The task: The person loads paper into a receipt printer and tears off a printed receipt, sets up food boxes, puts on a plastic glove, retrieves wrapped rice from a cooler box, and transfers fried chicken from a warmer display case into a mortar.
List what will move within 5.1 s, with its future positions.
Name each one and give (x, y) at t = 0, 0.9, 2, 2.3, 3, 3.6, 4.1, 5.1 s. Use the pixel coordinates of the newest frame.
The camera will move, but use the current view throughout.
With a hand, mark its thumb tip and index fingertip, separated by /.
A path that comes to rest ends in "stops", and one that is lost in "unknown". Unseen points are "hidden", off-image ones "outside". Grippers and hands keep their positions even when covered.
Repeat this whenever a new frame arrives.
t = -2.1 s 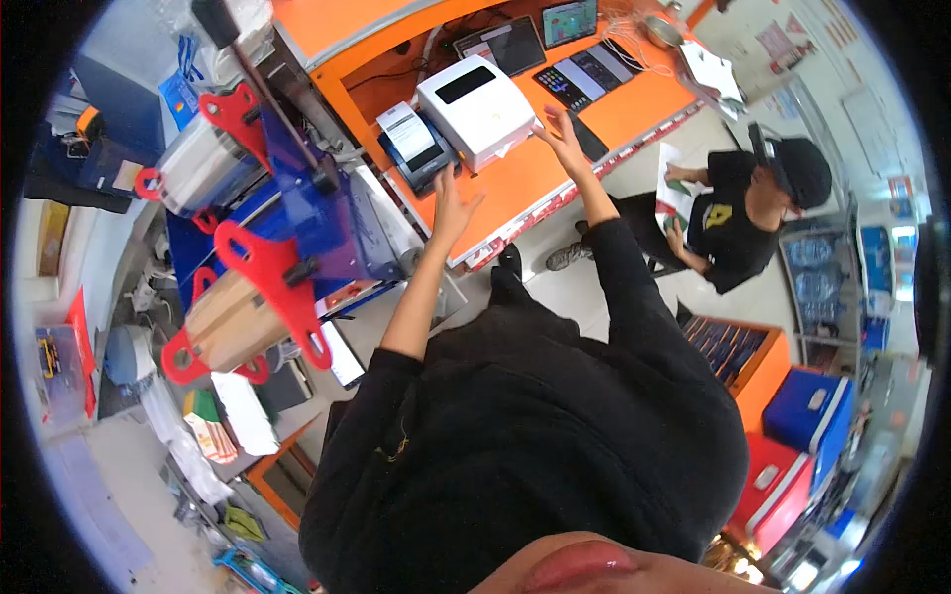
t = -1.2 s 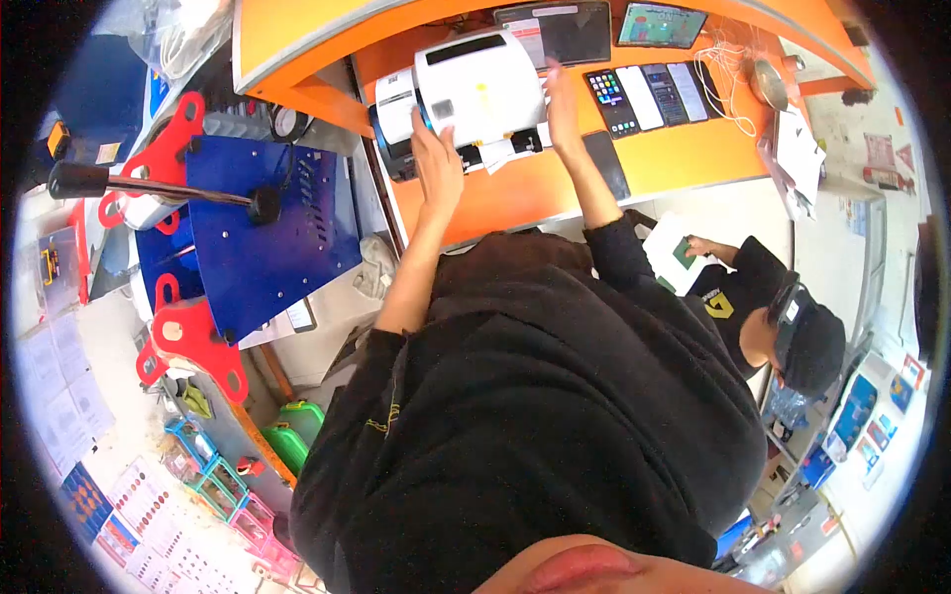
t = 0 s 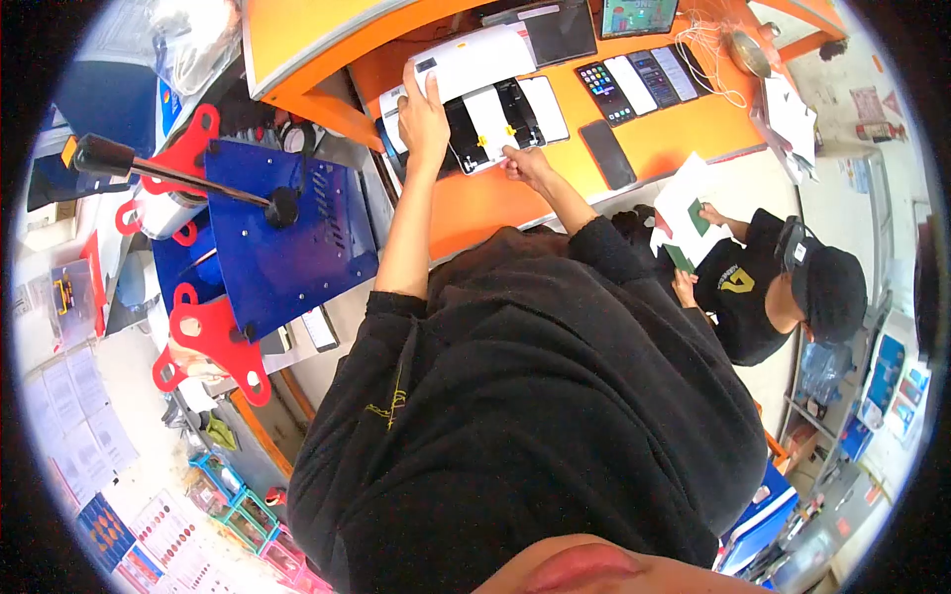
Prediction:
white label printer with hinged lid: (478, 89) (482, 98) (484, 127) stops
long white label strip: (495, 137) (501, 157) (503, 171) (502, 169) (501, 171) (498, 160) (498, 157) (501, 186)
left hand: (433, 77)/(409, 62) (418, 45)/(396, 60) (497, 208)/(492, 194) stops
right hand: (500, 147)/(504, 163) (506, 173)/(512, 188) (512, 186)/(519, 198) (513, 184)/(521, 196) (514, 189)/(520, 207) (514, 207)/(518, 193) (516, 203)/(517, 196) (529, 228)/(534, 229)

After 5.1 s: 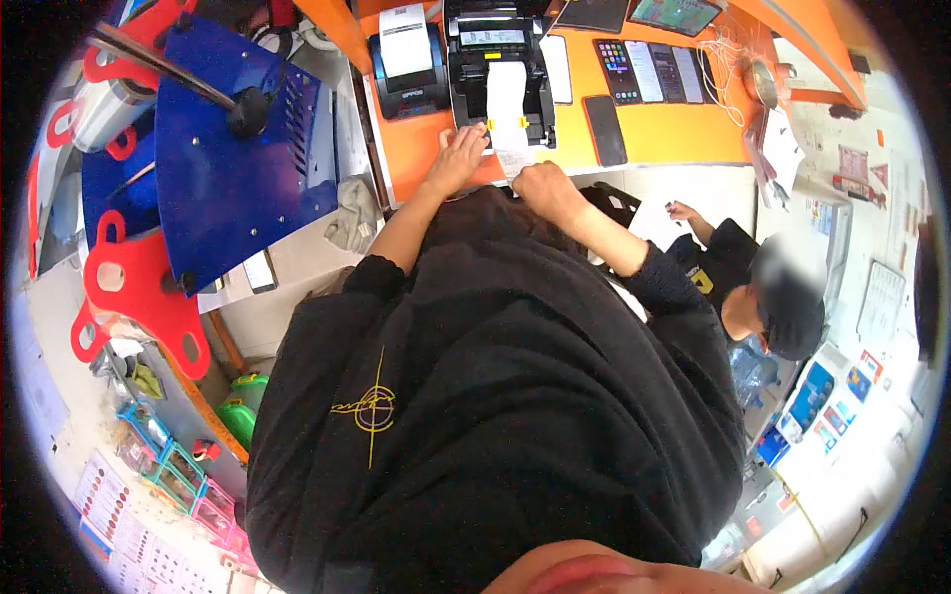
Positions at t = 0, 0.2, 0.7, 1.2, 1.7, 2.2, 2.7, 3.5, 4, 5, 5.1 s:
white label printer with hinged lid: (498, 68) (498, 68) (498, 68) (498, 68) (498, 68) (498, 68) (508, 78) (510, 72) (518, 76) (513, 88) (512, 86)
long white label strip: (510, 137) (510, 138) (514, 138) (518, 123) (521, 179) (509, 178) (510, 167) (509, 160) (511, 162) (505, 185) (504, 185)
left hand: (482, 155)/(482, 141) (480, 156)/(482, 142) (484, 158)/(487, 143) (488, 163)/(484, 144) (492, 162)/(488, 141) (501, 195)/(484, 178) (505, 191)/(503, 181) (504, 191)/(498, 174) (498, 188)/(497, 174) stops
right hand: (525, 188)/(529, 189) (526, 192)/(529, 195) (538, 190)/(539, 191) (554, 151)/(550, 149) (540, 261)/(537, 253) (509, 262)/(509, 239) (526, 26)/outside outside (500, 57)/(506, 0) (523, 148)/(480, 109) (522, 147)/(478, 108)

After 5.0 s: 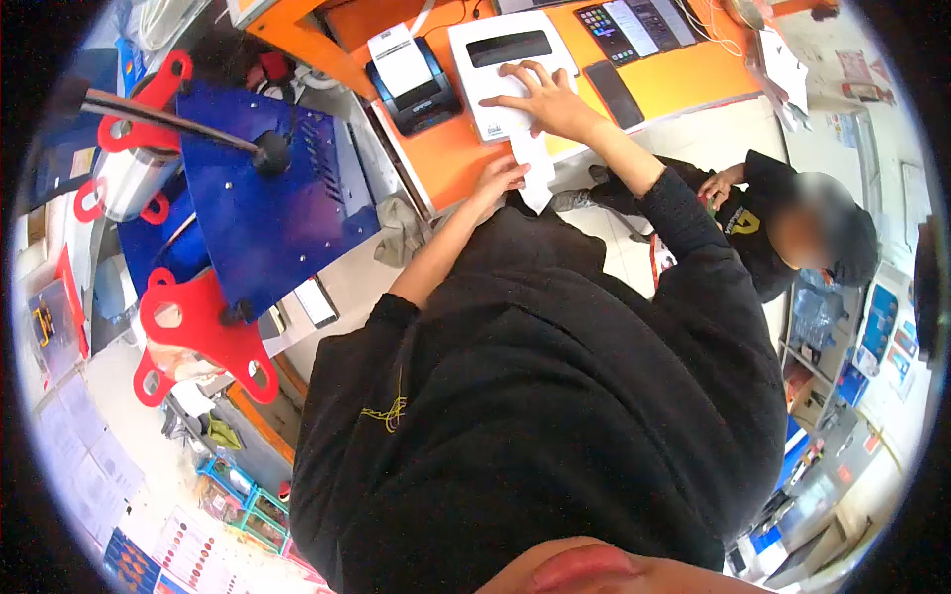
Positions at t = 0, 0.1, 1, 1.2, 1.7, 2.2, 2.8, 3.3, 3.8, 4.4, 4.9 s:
white label printer with hinged lid: (513, 74) (512, 73) (512, 72) (497, 61) stops
long white label strip: (533, 168) (533, 169) (536, 161) (535, 161) (528, 153) (529, 136) (501, 177) (488, 204) (483, 214) (485, 215) (516, 280)
left hand: (529, 168)/(531, 162) (527, 167)/(529, 162) (542, 167)/(540, 163) (545, 159)/(542, 155) (525, 131)/(523, 115) (525, 132)/(521, 127) (504, 130)/(498, 119) (493, 171)/(487, 165) (488, 167)/(487, 165) (481, 163)/(478, 156) (507, 245)/(510, 229)
right hand: (540, 127)/(488, 100) (539, 126)/(485, 99) (561, 106)/(569, 90) (554, 105)/(567, 81) (538, 83)/(559, 67) (553, 155)/(578, 147) (521, 215)/(533, 204) (512, 224)/(512, 222) (499, 243)/(496, 245) (503, 246)/(496, 249) (528, 311)/(539, 300)

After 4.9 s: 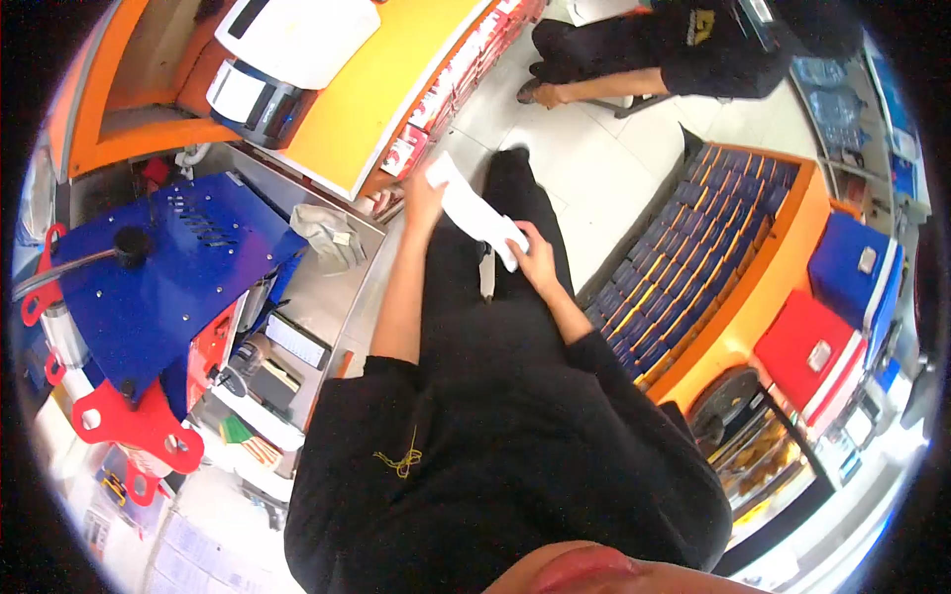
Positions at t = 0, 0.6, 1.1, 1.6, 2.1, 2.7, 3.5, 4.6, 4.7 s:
long white label strip: (475, 212) (527, 196) (533, 188) (555, 234) (637, 298) (651, 240) (646, 85) hidden hidden
printed paper receipt: (235, 92) (235, 92) (235, 92) (235, 92) (235, 92) (235, 92) (235, 92) (210, 85) (209, 83)
small black piece: hidden hidden (482, 130) (563, 129) (784, 247) (423, 30) outside stops
left hand: (443, 180)/(437, 163) (455, 137)/(454, 131) (483, 135)/(475, 127) (565, 135)/(561, 118) (803, 284)/(808, 237) (430, 30)/(422, 27) (672, 121)/(639, 70) (281, 169)/(246, 149) (273, 155)/(236, 136)
right hand: (510, 239)/(517, 221) (534, 198)/(532, 190) (539, 191)/(538, 180) (568, 237)/(579, 220) (642, 298)/(663, 286) (650, 253)/(662, 241) (672, 87)/(654, 26) (205, 95)/(212, 70) (202, 91)/(220, 56)

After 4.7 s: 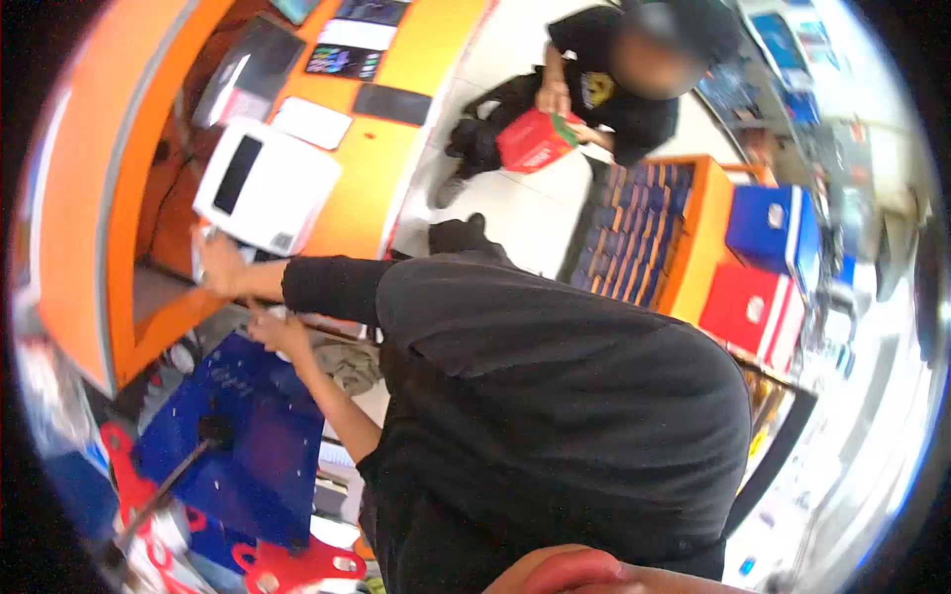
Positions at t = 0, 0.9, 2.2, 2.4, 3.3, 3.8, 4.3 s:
white label printer with hinged lid: (267, 184) (267, 184) (267, 184) (269, 185) (259, 179) (251, 199) (263, 196)
long white label strip: hidden hidden hidden (286, 260) (260, 254) (207, 245) (186, 234)
printed paper receipt: (202, 252) (296, 291) (440, 228) (392, 222) (353, 180) (417, 211) (460, 242)
left hand: (289, 314)/(249, 303) (292, 299)/(254, 294) (312, 244)/(266, 243) (305, 241)/(267, 245) (272, 240)/(244, 244) (209, 222)/(192, 233) (186, 212)/(179, 223)
right hand: (201, 264)/(206, 226) (359, 347)/(354, 328) (403, 256)/(393, 246) (385, 211)/(372, 201) (294, 168)/(290, 115) (352, 202)/(360, 196) (423, 244)/(425, 238)

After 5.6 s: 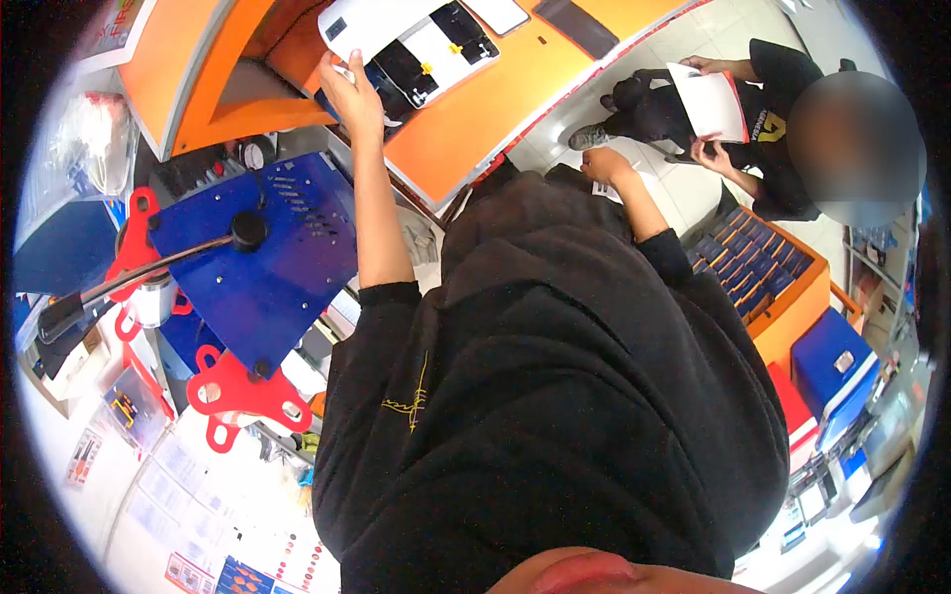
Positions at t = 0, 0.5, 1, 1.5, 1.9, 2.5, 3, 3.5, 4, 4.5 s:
white label printer with hinged lid: (401, 33) (408, 27) (419, 30) stops
long white label strip: (345, 74) (378, 95) (404, 107) (415, 108) (400, 49) hidden hidden (485, 144) (485, 128) (576, 220)
printed paper receipt: (602, 187) (612, 190) (602, 110) (589, 142) (579, 165) (613, 205) (614, 204) (614, 203) (614, 210) (636, 267)
short white label: hidden hidden hidden hidden hidden hidden (472, 84) (472, 84) (468, 83) (587, 171)
left hand: (359, 53)/(334, 52) (393, 79)/(360, 74) (418, 96)/(382, 87) (433, 95)/(389, 84) (445, 56)/(427, 30) (443, 62)/(436, 37) (447, 66)/(441, 40) (489, 99)/(482, 101) (478, 83)/(462, 76) (584, 181)/(587, 166)
right hand: (583, 169)/(586, 165) (587, 167)/(589, 162) (539, 76)/(546, 42) (545, 141)/(529, 115) (577, 168)/(574, 158) (602, 188)/(603, 185) (598, 178)/(596, 176) (604, 185)/(604, 185) (606, 190)/(604, 186) (638, 231)/(639, 228)

